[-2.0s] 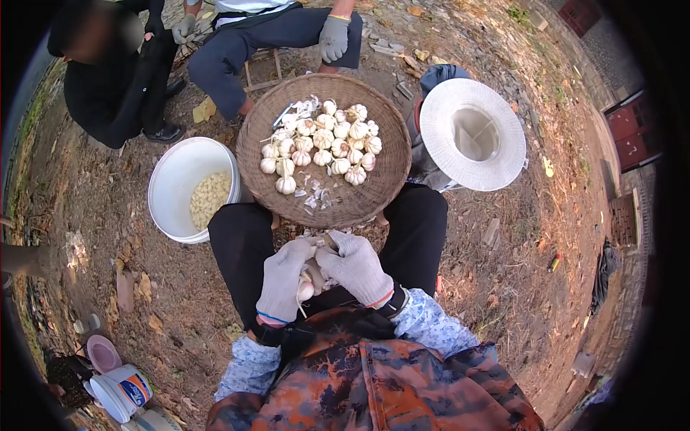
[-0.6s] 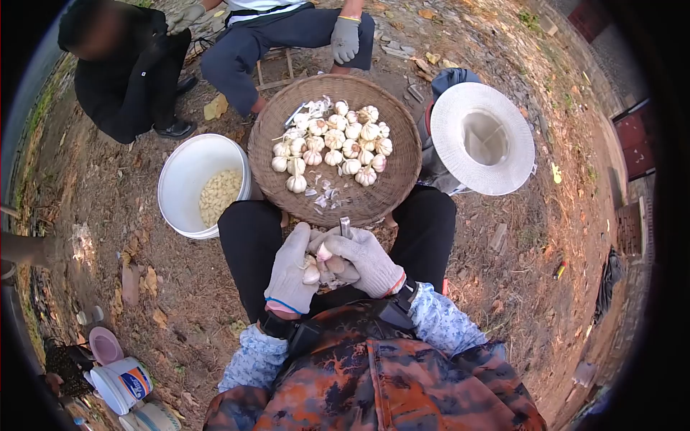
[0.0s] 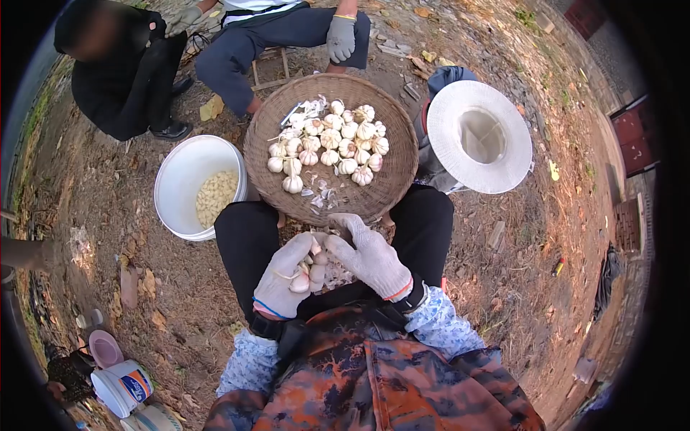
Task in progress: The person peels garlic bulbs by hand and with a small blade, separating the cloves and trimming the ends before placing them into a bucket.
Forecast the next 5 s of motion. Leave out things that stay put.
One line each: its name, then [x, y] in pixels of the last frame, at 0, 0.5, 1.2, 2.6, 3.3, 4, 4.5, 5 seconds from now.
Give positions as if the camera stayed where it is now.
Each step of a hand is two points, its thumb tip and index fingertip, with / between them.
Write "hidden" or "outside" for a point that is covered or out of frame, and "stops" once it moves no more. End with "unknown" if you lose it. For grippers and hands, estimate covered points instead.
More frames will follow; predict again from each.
partial garlic bulb: [300, 282] [292, 281] [294, 283] [243, 257] [282, 260] [327, 244] [340, 239] [334, 236]
garlic clove: [315, 246] [306, 250] [309, 253] [242, 217] hidden hidden hidden hidden
dry garlic stem: [284, 275] hidden hidden hidden hidden [353, 218] [348, 218] [344, 217]
left hand: [304, 236]/[323, 248] [298, 237]/[313, 252] [305, 242]/[320, 242] [221, 209]/[243, 203] [268, 219]/[291, 215] [313, 238]/[323, 222] [327, 233]/[334, 221] [327, 234]/[331, 221]
right hand: [331, 240]/[336, 218] [319, 267]/[318, 257] [322, 268]/[318, 265] [345, 247]/[341, 244] [321, 265]/[318, 238] [331, 252]/[330, 238] [332, 251]/[337, 223] [330, 251]/[336, 222]

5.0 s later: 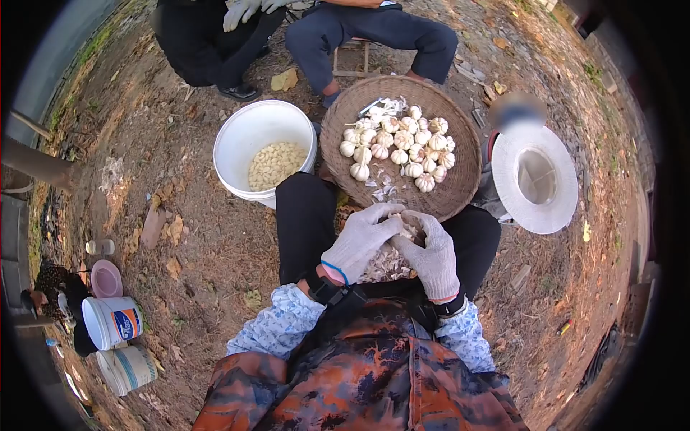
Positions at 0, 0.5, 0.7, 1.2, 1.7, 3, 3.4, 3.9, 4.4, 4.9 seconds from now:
small metal blade: hidden hidden hidden hidden hidden [444, 201] [394, 231] [324, 291] [323, 286] [325, 281]
partial garlic bulb: [403, 226] [404, 227] [405, 227] [405, 225] [401, 226] [416, 213] [371, 251] [323, 302] [328, 294] [333, 285]
dry garlic stem: [418, 211] [414, 210] [411, 206] [413, 200] [399, 198] [392, 178] hidden hidden hidden hidden
left hand: [400, 222]/[402, 212] [392, 217]/[402, 219] [392, 215]/[404, 219] [393, 213]/[403, 217] [392, 218]/[396, 218] [379, 193]/[391, 202] [356, 189]/[359, 184] [335, 186]/[337, 190] [341, 189]/[339, 190] [348, 193]/[347, 197]
right hand: [395, 239]/[407, 214] [398, 236]/[408, 215] [399, 235]/[409, 215] [396, 237]/[408, 213] [391, 238]/[401, 215] [428, 209]/[414, 204] [375, 254]/[358, 234] [325, 316]/[295, 269] [320, 309]/[294, 259] [318, 303]/[295, 253]

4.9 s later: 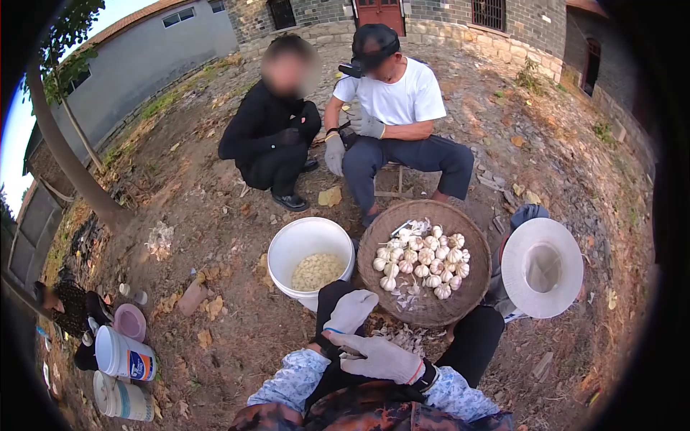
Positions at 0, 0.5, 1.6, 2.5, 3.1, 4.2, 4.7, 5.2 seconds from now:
small metal blade: [350, 351] [370, 337] [330, 346] [317, 342] [393, 334] [348, 353] [358, 345] [366, 345]
partial garlic bulb: [356, 354] [360, 348] hidden hidden [380, 345] [342, 366] [350, 359] [357, 356]
left hand: [375, 297]/[374, 301] [355, 285]/[358, 288] [346, 287]/[345, 285] [353, 290]/[350, 288] [349, 300]/[344, 298] [325, 344]/[340, 343] [327, 342]/[344, 342] [341, 292]/[345, 289]
right hand: [344, 365]/[332, 331] [359, 353]/[351, 333] [325, 361]/[311, 332] [317, 358]/[305, 332] [380, 347]/[372, 342] [341, 370]/[332, 364] [350, 360]/[343, 351] [358, 357]/[351, 354]

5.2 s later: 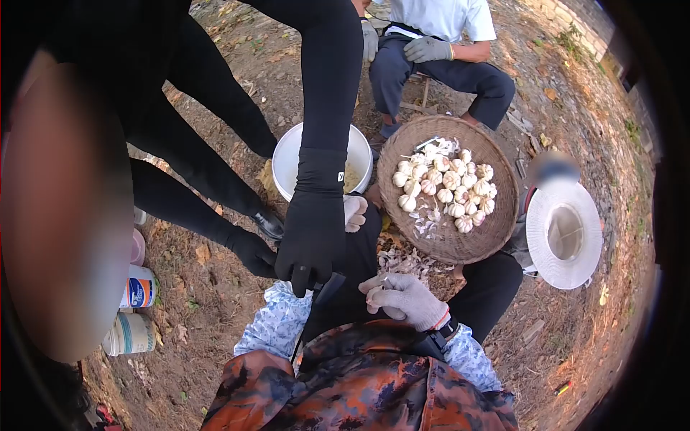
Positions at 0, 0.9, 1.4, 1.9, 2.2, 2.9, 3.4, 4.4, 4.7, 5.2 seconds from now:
small metal blade: [386, 282] [403, 279] [394, 279] [349, 273] [354, 276] [373, 281] [371, 280] [440, 267] [459, 268] [454, 272]
partial garlic bulb: [373, 295] [389, 293] [379, 294] [344, 299] [345, 302] [359, 303] [357, 302] [417, 275] [438, 272] [436, 277]
left hand: [361, 212]/[365, 207] [357, 207]/[362, 209] [348, 198]/[356, 204] [355, 195]/[364, 202] [360, 198]/[366, 205] [375, 208]/[375, 209] [365, 208]/[361, 204] [375, 220]/[398, 221] [396, 231]/[396, 218] [354, 180]/[360, 180]
right hand: [375, 298]/[365, 291] [392, 292]/[381, 287] [384, 293]/[372, 280] [347, 295]/[342, 293] [346, 296]/[347, 303] [362, 303]/[360, 307] [359, 298]/[358, 309] [424, 273]/[413, 264] [446, 272]/[434, 261] [441, 274]/[431, 265]

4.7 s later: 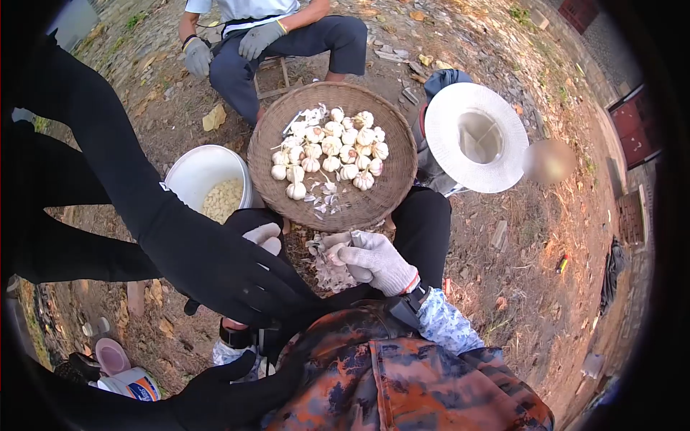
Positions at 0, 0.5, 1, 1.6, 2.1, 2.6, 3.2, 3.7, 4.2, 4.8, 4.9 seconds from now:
small metal blade: [357, 239] [356, 244] [366, 249] [485, 290] [398, 223] [375, 225] [363, 220] [337, 224] [325, 225] [337, 237] [351, 239]
partial garlic bulb: [336, 254] [341, 259] [349, 260] [468, 296] [378, 232] [350, 235] [333, 248] [301, 264] [299, 265] stops
left hand: [269, 239]/[268, 224] [213, 210]/[222, 204] [264, 223]/[281, 225] [224, 137]/[239, 150] [331, 184]/[345, 191] [344, 244]/[346, 222] [317, 238]/[321, 225] [308, 246]/[318, 247] [300, 237]/[302, 225] [309, 237]/[322, 238] [303, 233]/[319, 235]
right hand: [341, 252]/[330, 244] [342, 254]/[331, 248] [349, 264]/[340, 247] [474, 295]/[466, 288] [383, 240]/[372, 221] [349, 238]/[349, 222] [345, 235]/[340, 236] [316, 240]/[315, 225] [313, 236]/[316, 241] [326, 253]/[324, 255] [337, 257]/[332, 257]

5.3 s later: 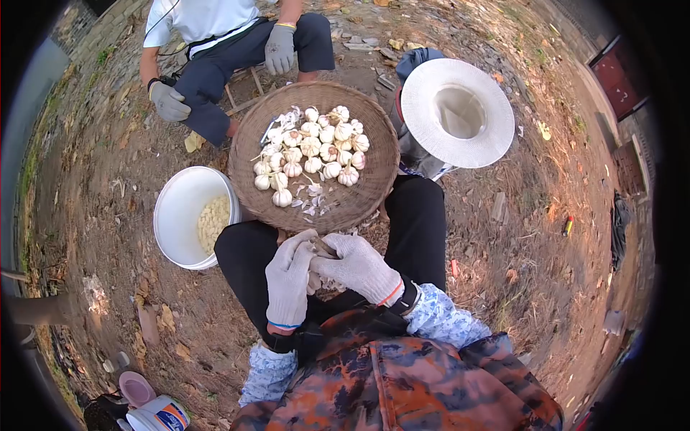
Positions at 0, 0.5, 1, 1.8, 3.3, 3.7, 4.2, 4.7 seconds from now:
small metal blade: [322, 247] [339, 231] [329, 228] [387, 227] hidden hidden hidden hidden
partial garlic bulb: [288, 277] [295, 283] [301, 285] [179, 279] hidden hidden hidden hidden
garlic clove: [296, 250] [306, 258] [313, 260] [171, 224] hidden hidden hidden hidden
left hand: [307, 245]/[312, 236] [293, 246]/[314, 240] [308, 252]/[316, 237] [158, 249]/[157, 238] outside outside unknown
right hand: [314, 264]/[322, 263] [329, 247]/[329, 252] [314, 243]/[317, 250] [364, 239]/[361, 220] unknown

